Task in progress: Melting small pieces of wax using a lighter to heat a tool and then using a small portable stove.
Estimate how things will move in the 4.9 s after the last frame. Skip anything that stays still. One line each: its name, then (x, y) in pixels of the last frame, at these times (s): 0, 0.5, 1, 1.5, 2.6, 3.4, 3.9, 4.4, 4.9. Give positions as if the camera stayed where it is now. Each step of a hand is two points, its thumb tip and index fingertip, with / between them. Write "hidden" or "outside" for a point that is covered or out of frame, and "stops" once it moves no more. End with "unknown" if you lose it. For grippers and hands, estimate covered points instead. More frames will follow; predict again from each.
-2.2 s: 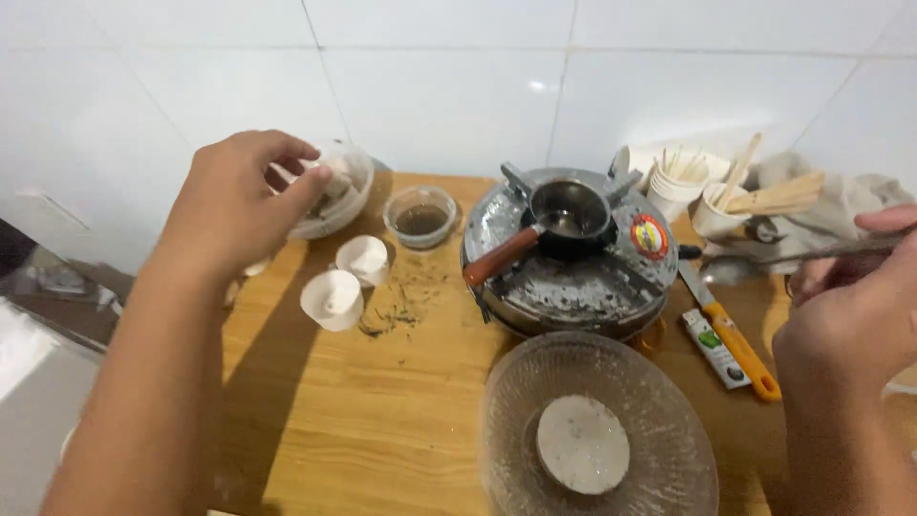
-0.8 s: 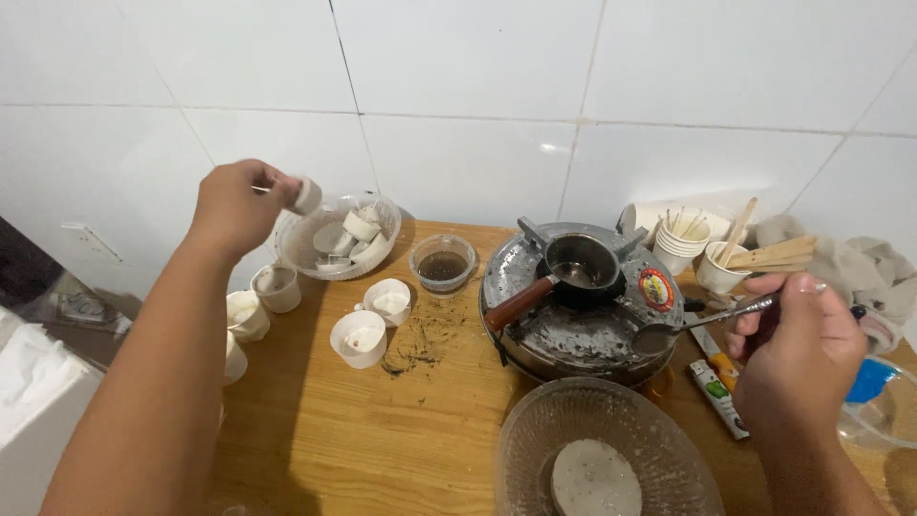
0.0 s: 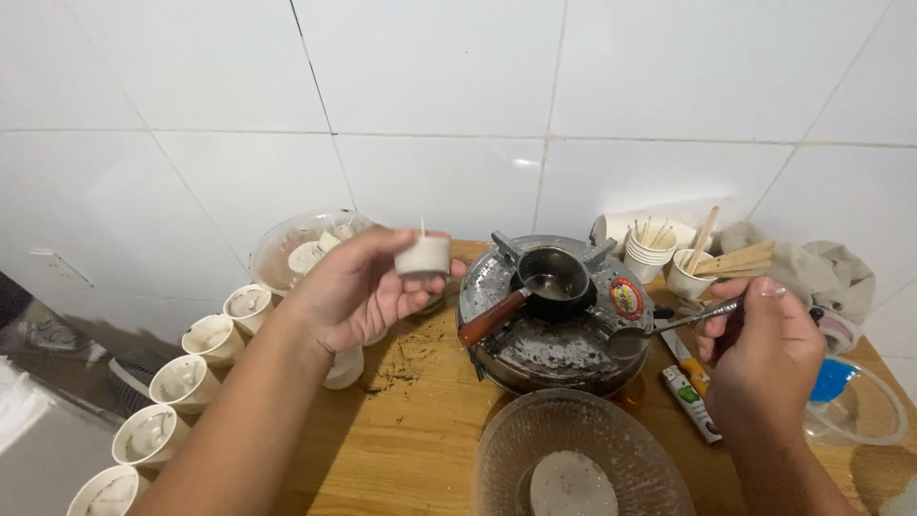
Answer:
small white wax candle with wick: (423, 257) (472, 260) (568, 258) (567, 227) (551, 270) (550, 283) stops
long metal spoon: (676, 324) (679, 322) (687, 319) (689, 317) (690, 316) (688, 310) (598, 288) (600, 288) (601, 281)
left hand: (421, 238)/(449, 245) (487, 302)/(487, 245) (558, 272)/(581, 227) (575, 243)/(567, 222) (552, 253)/(540, 257) (501, 318)/(493, 283) (494, 339)/(500, 308) stops
right hand: (764, 279)/(720, 297) (767, 280)/(723, 297) (779, 277)/(735, 292) (784, 277)/(741, 293) (785, 279)/(742, 293) (793, 281)/(743, 292) (665, 314)/(639, 312) (632, 321)/(612, 303) (635, 296)/(621, 281)

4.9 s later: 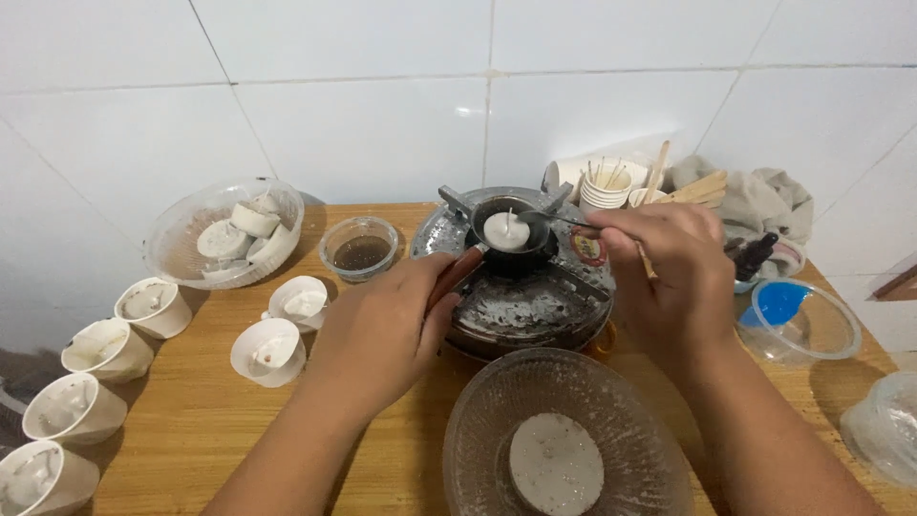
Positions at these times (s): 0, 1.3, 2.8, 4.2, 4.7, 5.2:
long metal spoon: (569, 222) (564, 228) (551, 235) (589, 229) (594, 227) (594, 216)
left hand: (448, 299)/(451, 270) (447, 294)/(449, 256) (444, 296)/(461, 255) (442, 299)/(459, 255) (443, 299)/(460, 253) (442, 299)/(453, 257)
right hand: (610, 234)/(590, 221) (599, 205)/(579, 229) (586, 250)/(558, 256) (639, 197)/(626, 205) (651, 193)/(638, 203) (655, 191)/(639, 197)

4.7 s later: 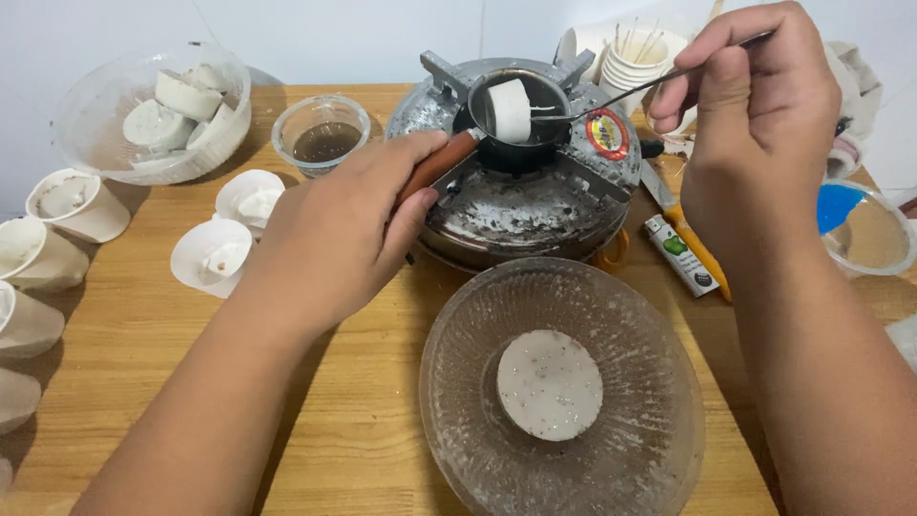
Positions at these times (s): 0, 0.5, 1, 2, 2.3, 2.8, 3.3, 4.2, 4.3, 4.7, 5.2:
small white wax candle with wick: (509, 110) (506, 108) (497, 107) (508, 100) (506, 98) (509, 107) (519, 124) (510, 99) (508, 98) (498, 74) (499, 93)
long metal spoon: (625, 96) (628, 79) (618, 63) (597, 117) (595, 90) (579, 94) (585, 106) (584, 113) (588, 108) (594, 83) (596, 84)
small black pot with wooden handle: (514, 120) (512, 118) (514, 118) (515, 114) (513, 114) (515, 114) (520, 118) (516, 116) (514, 115) (506, 95) (507, 109)
left hand: (420, 196)/(443, 136) (420, 197)/(435, 142) (424, 197)/(437, 144) (421, 196)/(442, 140) (421, 196)/(442, 142) (421, 195)/(435, 140) (422, 195)/(438, 143) (427, 197)/(437, 139) (426, 196)/(437, 141) (413, 183)/(427, 123) (420, 186)/(432, 128)
right hand: (721, 34)/(693, 59) (727, 31)/(696, 47) (723, 49)/(688, 54) (655, 109)/(623, 140) (674, 93)/(638, 116) (665, 103)/(598, 131) (650, 105)/(596, 139) (664, 104)/(627, 127) (669, 104)/(632, 124) (693, 102)/(644, 113) (689, 102)/(645, 103)

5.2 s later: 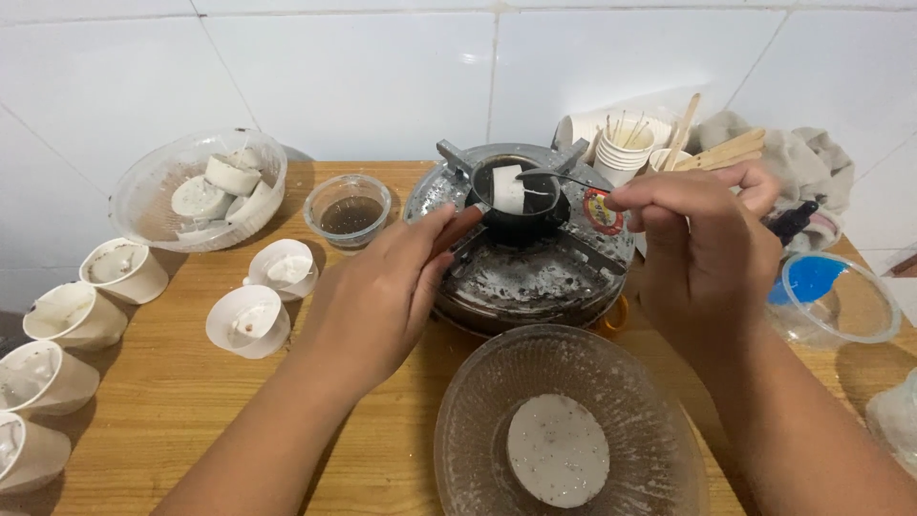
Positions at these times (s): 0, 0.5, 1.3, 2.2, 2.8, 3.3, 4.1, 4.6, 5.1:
small white wax candle with wick: (507, 189) (509, 191) (511, 201) (513, 189) (512, 193) (514, 202) (514, 201) (517, 205) (513, 212)
long metal spoon: (587, 185) (578, 201) (564, 194) (573, 203) (601, 189) (583, 208) (581, 195) (579, 210) (589, 207)
left hand: (437, 260)/(448, 211) (443, 266)/(448, 218) (444, 266)/(465, 221) (445, 266)/(465, 224) (449, 274)/(455, 228) (447, 281)/(463, 229) (446, 273)/(458, 228) stops
right hand: (664, 203)/(629, 200) (632, 203)/(601, 198) (591, 217)/(574, 217) (633, 189)/(601, 188) (669, 159)/(640, 167) (613, 189)/(596, 188) (662, 161)/(643, 173) (619, 187)/(591, 194) (653, 199)/(621, 193)

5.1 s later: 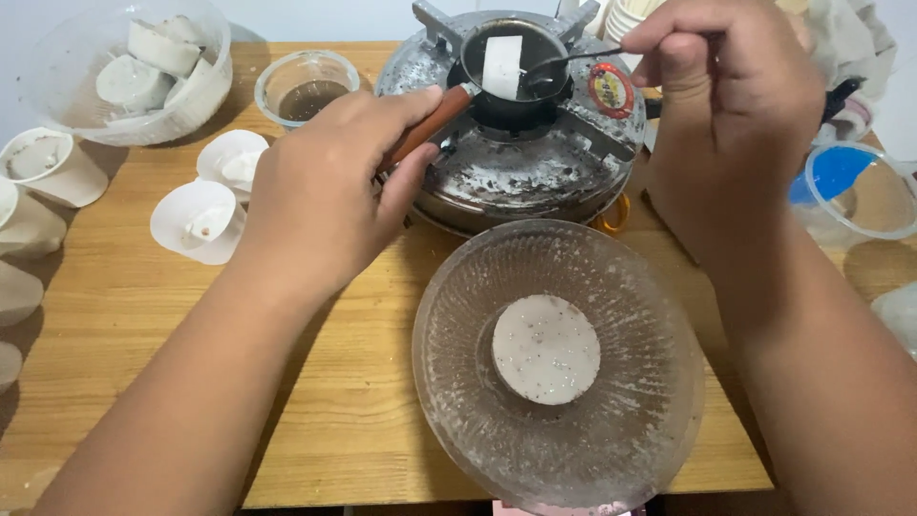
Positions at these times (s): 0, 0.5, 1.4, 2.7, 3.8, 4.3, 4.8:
small white wax candle with wick: (502, 66) (495, 69) (496, 68) (504, 64) (505, 47) (508, 49) (516, 61)
long metal spoon: (599, 54) (579, 59) (614, 41) (588, 57) (580, 51) (600, 24) (586, 36)
right hand: (686, 29)/(641, 37) (631, 33)/(594, 51) (705, 2)/(656, 20) (633, 48)/(596, 61) (652, 49)/(617, 59) (678, 32)/(640, 34) (650, 57)/(601, 66)

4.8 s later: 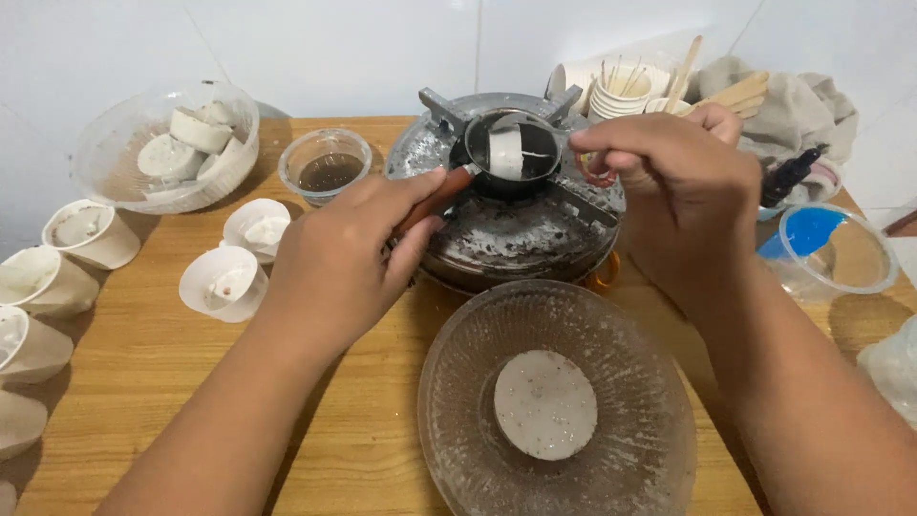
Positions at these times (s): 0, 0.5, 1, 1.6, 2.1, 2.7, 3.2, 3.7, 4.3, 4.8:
long metal spoon: (563, 133) (556, 157) (568, 143) (596, 138) (578, 136) (577, 133) (589, 137) (597, 134) (559, 155) (563, 154)
right hand: (616, 153)/(579, 154) (592, 155)/(577, 159) (614, 125)/(582, 122) (651, 92)/(624, 109) (626, 110)/(603, 120) (624, 118)/(611, 119) (651, 100)/(635, 113) (660, 93)/(645, 109) (595, 142)/(571, 160) (605, 137)/(583, 154)

